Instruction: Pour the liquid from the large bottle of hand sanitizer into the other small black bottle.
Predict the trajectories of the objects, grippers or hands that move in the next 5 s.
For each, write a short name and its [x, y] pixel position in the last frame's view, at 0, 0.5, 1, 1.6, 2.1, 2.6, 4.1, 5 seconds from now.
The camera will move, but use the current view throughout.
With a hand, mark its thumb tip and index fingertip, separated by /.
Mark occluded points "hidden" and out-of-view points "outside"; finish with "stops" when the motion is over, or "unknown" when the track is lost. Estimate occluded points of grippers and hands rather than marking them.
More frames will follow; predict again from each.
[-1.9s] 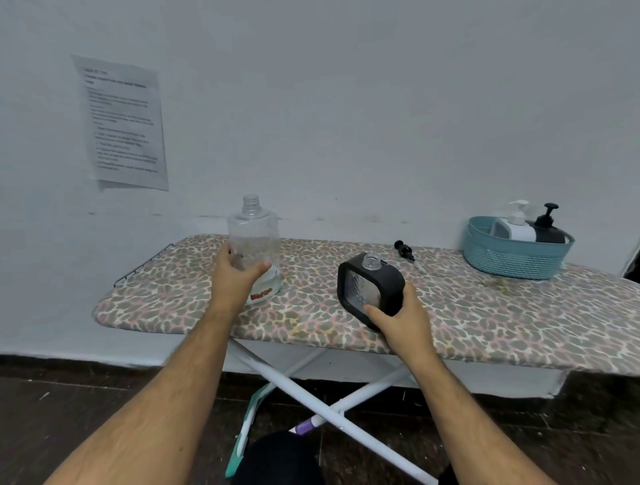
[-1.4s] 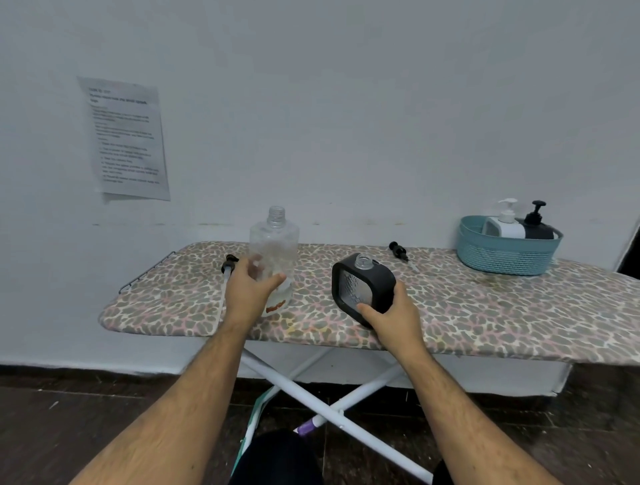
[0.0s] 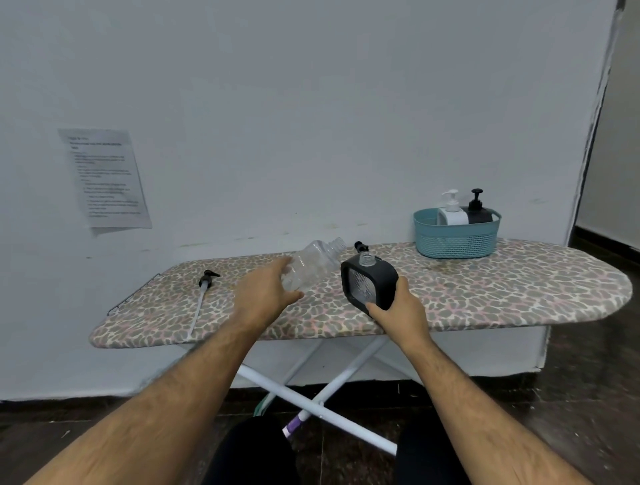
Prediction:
large clear plastic bottle: [300, 272] [303, 273] [305, 275] [306, 269] [309, 263] [310, 260] [310, 253] [310, 253]
left hand: [306, 290]/[289, 252] [306, 286]/[293, 249] [304, 286]/[295, 248] [304, 279]/[298, 243] [304, 272]/[304, 240] [304, 269]/[305, 239] [297, 261]/[307, 235] [294, 253]/[307, 233]

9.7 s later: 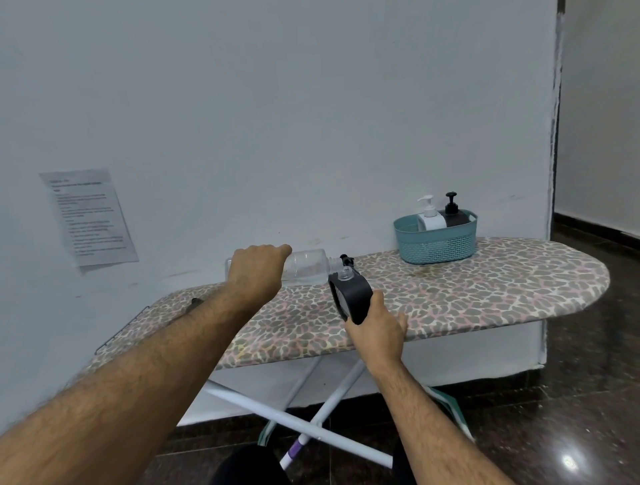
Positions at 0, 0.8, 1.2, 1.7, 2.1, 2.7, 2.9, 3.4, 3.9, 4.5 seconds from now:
left hand: [271, 266]/[285, 248] [271, 266]/[285, 247] [271, 264]/[285, 247] [271, 262]/[286, 245] [269, 260]/[286, 244] [269, 257]/[287, 243] [269, 256]/[287, 243] [271, 255]/[287, 242] [272, 253]/[288, 241] [274, 249]/[290, 239]

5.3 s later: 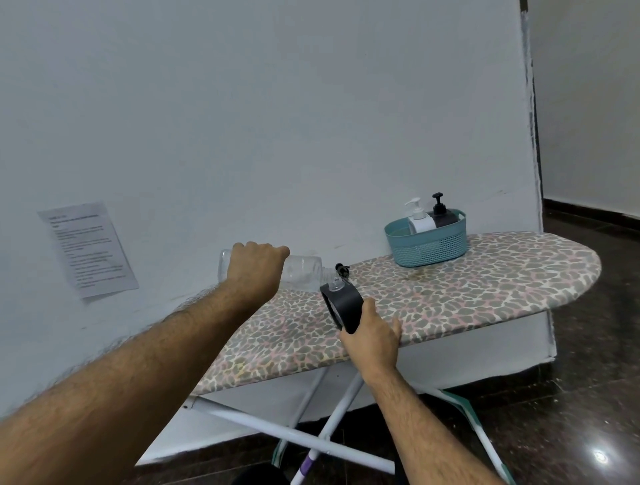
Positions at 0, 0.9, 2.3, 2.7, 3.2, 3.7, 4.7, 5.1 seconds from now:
large clear plastic bottle: [284, 272] [290, 264] [291, 252] [293, 248] [297, 244] [300, 239] [308, 233] [309, 231]
left hand: [264, 262]/[279, 252] [272, 256]/[287, 245] [286, 243]/[298, 235] [290, 239]/[301, 233] [297, 234]/[304, 230] [302, 234]/[312, 226] [317, 226]/[319, 222] [318, 227]/[320, 220]

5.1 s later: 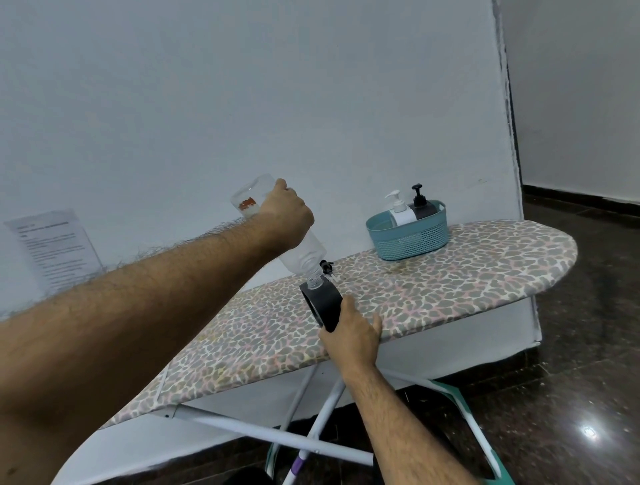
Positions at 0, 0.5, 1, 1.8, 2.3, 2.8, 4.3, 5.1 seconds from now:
large clear plastic bottle: [282, 230] [283, 229] [285, 229] [286, 228] [280, 232] [261, 272] [197, 311] [196, 311]
small black square bottle with clear window: [322, 303] [322, 303] [322, 304] [322, 303] [322, 303] [324, 304] [307, 303] [298, 304]
left hand: [291, 226]/[293, 218] [294, 226]/[294, 220] [296, 228]/[296, 220] [297, 228]/[298, 218] [290, 223]/[290, 223] [249, 284]/[265, 251] [215, 325]/[187, 312] [291, 311]/[272, 289]
right hand: [326, 325]/[343, 298] [325, 326]/[341, 300] [325, 323]/[344, 296] [325, 324]/[343, 298] [326, 326]/[343, 298] [322, 326]/[345, 298] [308, 315]/[317, 295] [303, 316]/[310, 290]

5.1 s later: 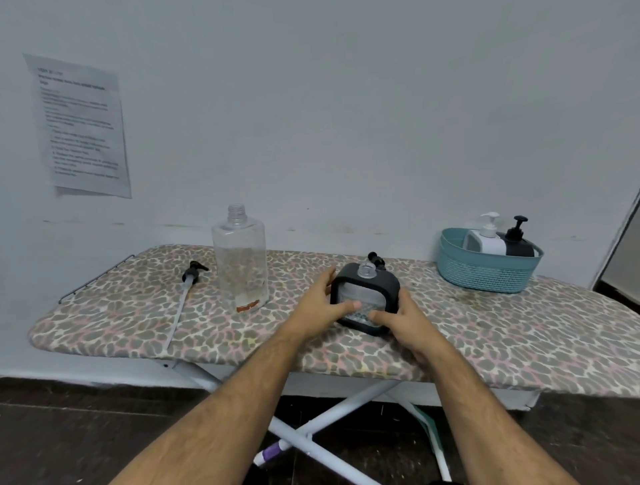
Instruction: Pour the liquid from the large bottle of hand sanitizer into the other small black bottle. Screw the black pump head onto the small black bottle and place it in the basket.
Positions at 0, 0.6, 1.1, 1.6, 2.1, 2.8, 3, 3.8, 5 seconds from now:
black pump head with short tube: [376, 259] [376, 259] [377, 258] [377, 256] [398, 217] [374, 233] [371, 246] [369, 258] [370, 259]
right hand: [368, 313]/[380, 286] [380, 275]/[389, 264] [374, 255]/[375, 246] [374, 266]/[373, 260] [391, 218]/[398, 210] [368, 237]/[373, 227] [364, 253]/[370, 244] [375, 259]/[376, 254] [365, 263]/[387, 226]

